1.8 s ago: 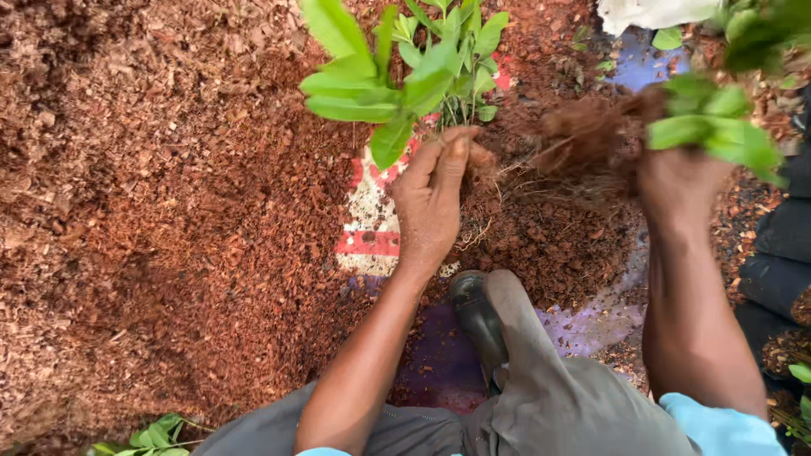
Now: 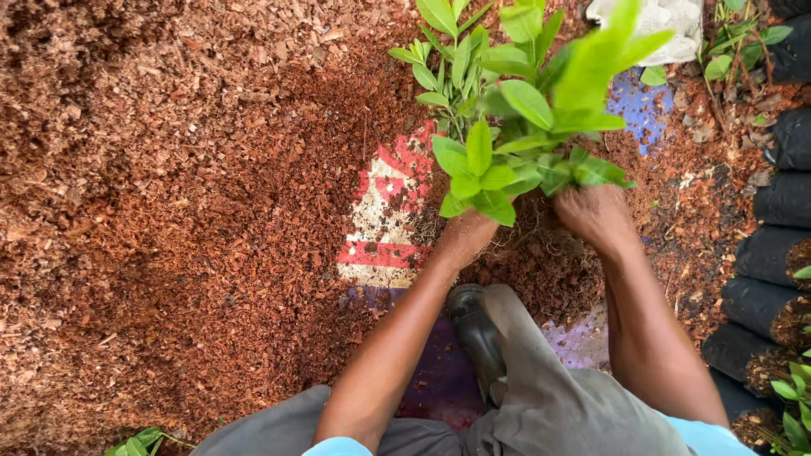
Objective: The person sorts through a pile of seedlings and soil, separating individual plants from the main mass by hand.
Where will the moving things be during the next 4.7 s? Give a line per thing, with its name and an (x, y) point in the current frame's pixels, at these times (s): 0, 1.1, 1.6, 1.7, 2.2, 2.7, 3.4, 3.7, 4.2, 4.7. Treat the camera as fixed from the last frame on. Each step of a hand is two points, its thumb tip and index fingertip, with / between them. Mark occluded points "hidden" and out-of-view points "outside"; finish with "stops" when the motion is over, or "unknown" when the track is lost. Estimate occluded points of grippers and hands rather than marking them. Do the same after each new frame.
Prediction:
bunch of broad-leaved seedlings: (539, 127) (437, 119) (441, 116) (392, 130) (96, 455) stops
bunch of tall leafy seedlings with roots: (452, 70) (452, 70) (452, 70) (452, 70) (452, 70) (452, 70) (463, 88) (468, 95) (505, 149) (502, 167)
left hand: (493, 196)/(504, 176) (472, 173)/(487, 171) (461, 185)/(479, 195) (411, 210)/(432, 213) (154, 292)/(150, 295) (159, 372)/(170, 355) (413, 170)/(412, 168) (445, 147)/(439, 143) (476, 147)/(469, 148) (451, 136)/(433, 136)
right hand: (543, 169)/(546, 167) (584, 171)/(577, 120) unknown

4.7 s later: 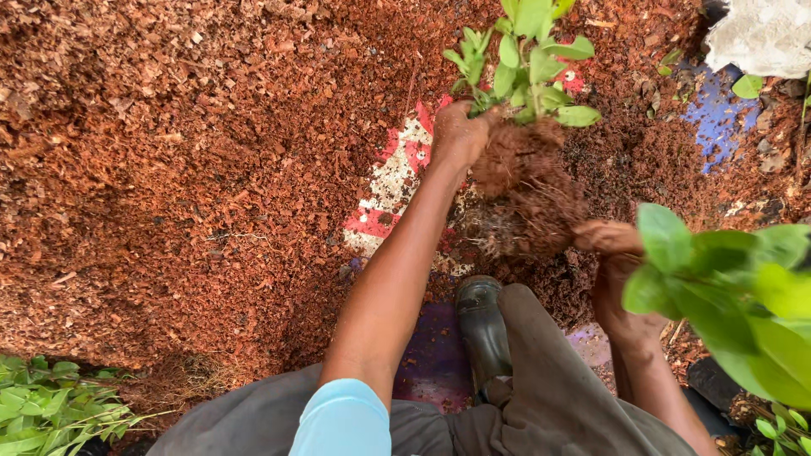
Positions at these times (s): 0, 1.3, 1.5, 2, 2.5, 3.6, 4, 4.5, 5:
bunch of tall leafy seedlings with roots: (608, 190) (752, 123) (772, 127) (789, 106) (660, 141) (667, 79) (680, 78) (634, 103) (652, 95)
small seedling clump with soil: (471, 70) (491, 77) stops
left hand: (501, 109)/(475, 102) (630, 180)/(632, 165) (655, 190)/(646, 159) (647, 195)/(647, 162) (622, 196)/(622, 189) (591, 177)/(592, 167) (593, 172)/(589, 164) (618, 176)/(593, 143) (610, 164)/(577, 139)
right hand: (613, 258)/(592, 252) (662, 182)/(659, 170) (655, 174)/(648, 174) (646, 132)/(650, 147) (665, 155)/(655, 169) (702, 159)/(704, 185) (764, 171)/(745, 167) (659, 121)/(655, 132) (619, 139)/(623, 149)

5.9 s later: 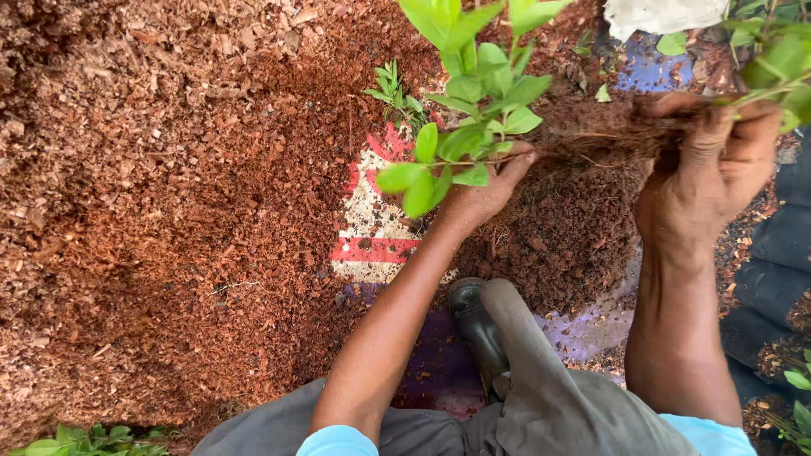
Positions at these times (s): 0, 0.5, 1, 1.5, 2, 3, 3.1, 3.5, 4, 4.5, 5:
bunch of tall leafy seedlings with roots: (532, 120) (546, 140) (598, 178) (480, 144) (492, 136) (577, 118) (587, 117) (631, 147) (677, 154) (631, 134) (710, 152)
left hand: (533, 156)/(531, 156) (515, 172)/(523, 154) (546, 234)/(547, 177) (473, 150)/(509, 146) (516, 159)/(497, 146) (518, 189)/(508, 148) (525, 187)/(522, 155) (494, 159)/(500, 152) (494, 151)/(495, 143) (572, 176)/(575, 164) (581, 213)/(568, 151)
right hand: (712, 108)/(716, 106) (740, 103)/(739, 104) (737, 102)/(735, 105) outside/(788, 133) (579, 121)/(588, 116) (536, 172)/(543, 165) (551, 163)/(557, 161) (667, 133)/(673, 137) (708, 148)/(709, 151) (585, 160)/(596, 165) (729, 133)/(738, 123)

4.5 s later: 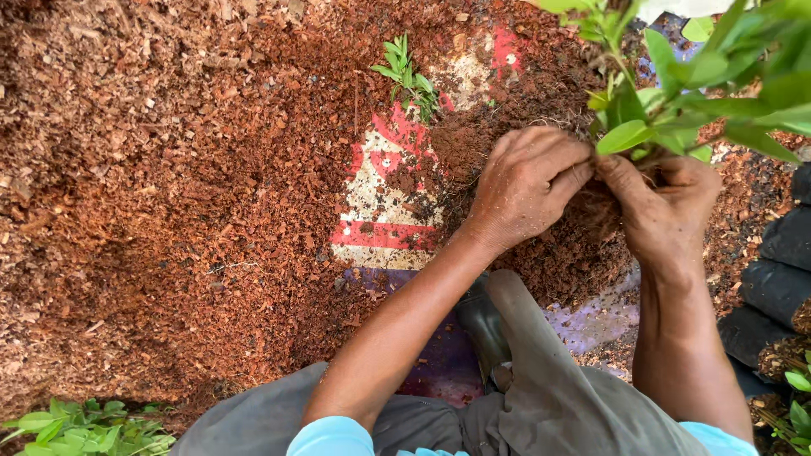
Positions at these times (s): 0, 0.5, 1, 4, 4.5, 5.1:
bunch of tall leafy seedlings with roots: (653, 127) (760, 148) (730, 137) hidden hidden (271, 141)
dark tangled root clump: hidden hidden hidden hidden (228, 187) (151, 301)
left hand: (587, 169)/(591, 157) (593, 208)/(583, 142) (585, 199)/(589, 140) (464, 203)/(462, 179) (317, 157)/(272, 140) (548, 198)/(549, 152)
right hand: (601, 153)/(612, 158) (758, 130)/(768, 120) (675, 155)/(683, 158) unknown

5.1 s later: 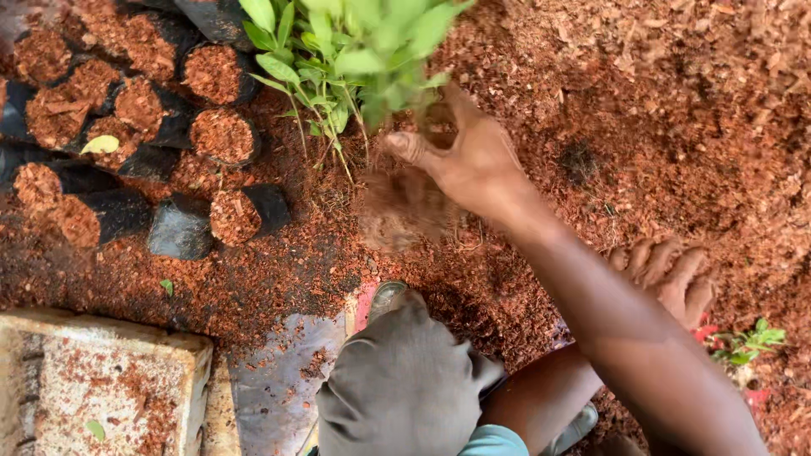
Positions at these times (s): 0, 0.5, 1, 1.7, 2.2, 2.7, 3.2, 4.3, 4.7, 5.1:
bunch of tall leafy seedlings with roots: (387, 89) (89, 303) stops
small seedling clump with soil: (748, 346) (748, 346) (748, 346) (611, 164) (630, 159) (636, 180) (630, 176) (685, 226) (694, 225) (701, 241)
left hand: (703, 283)/(695, 250) (494, 202)/(492, 186) (547, 207)/(543, 198) (577, 177)/(564, 169) (584, 170)/(588, 158) (606, 204)/(597, 187) (587, 204)/(574, 182) (641, 249)/(633, 229) (644, 260)/(633, 236) (618, 246)/(620, 227)
right hand: (396, 137)/(435, 114) (645, 157)/(636, 161) (590, 196)/(595, 191) (662, 232)/(648, 225) (625, 212)/(635, 202) (619, 204)/(619, 203) (591, 188)/(590, 195) (645, 258)/(650, 245) (676, 253)/(671, 248) (665, 250)/(666, 245)

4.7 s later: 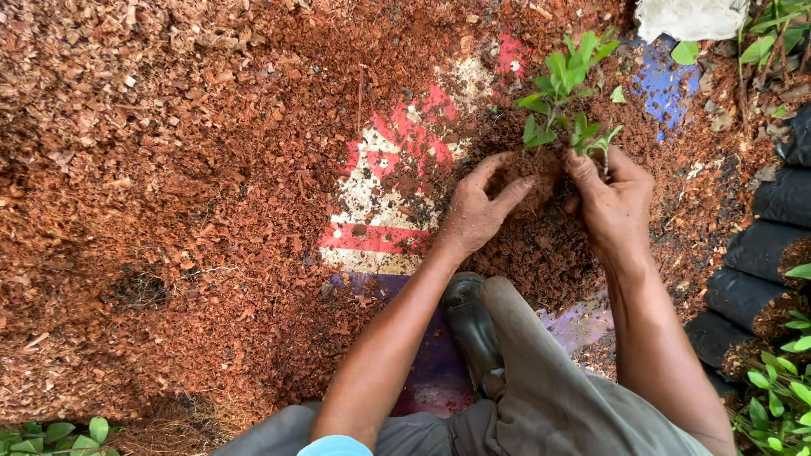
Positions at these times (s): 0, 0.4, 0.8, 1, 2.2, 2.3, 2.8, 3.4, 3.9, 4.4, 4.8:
small seedling clump with soil: (560, 114) (583, 128) (599, 135) (612, 134) (543, 136) (537, 138) (550, 131) (568, 141) (535, 128) (619, 133) (601, 155)
left hand: (534, 181)/(522, 156) (514, 175)/(513, 152) (501, 165)/(506, 151) (532, 179)/(523, 152) (538, 180)/(526, 153) (537, 186)/(524, 161) (524, 177)/(512, 157) (503, 176)/(504, 154) (500, 201)/(487, 161) (511, 203)/(508, 173) (514, 217)/(506, 178)
right hand: (567, 155)/(568, 150) (555, 157)/(558, 149) (557, 172)/(565, 167) (571, 172)/(576, 164) (538, 193)/(547, 141) (531, 195)/(541, 149) (548, 170)/(568, 133) (539, 168)/(556, 164) (527, 177)/(553, 144) (574, 159)/(574, 159) (553, 181)/(560, 188)

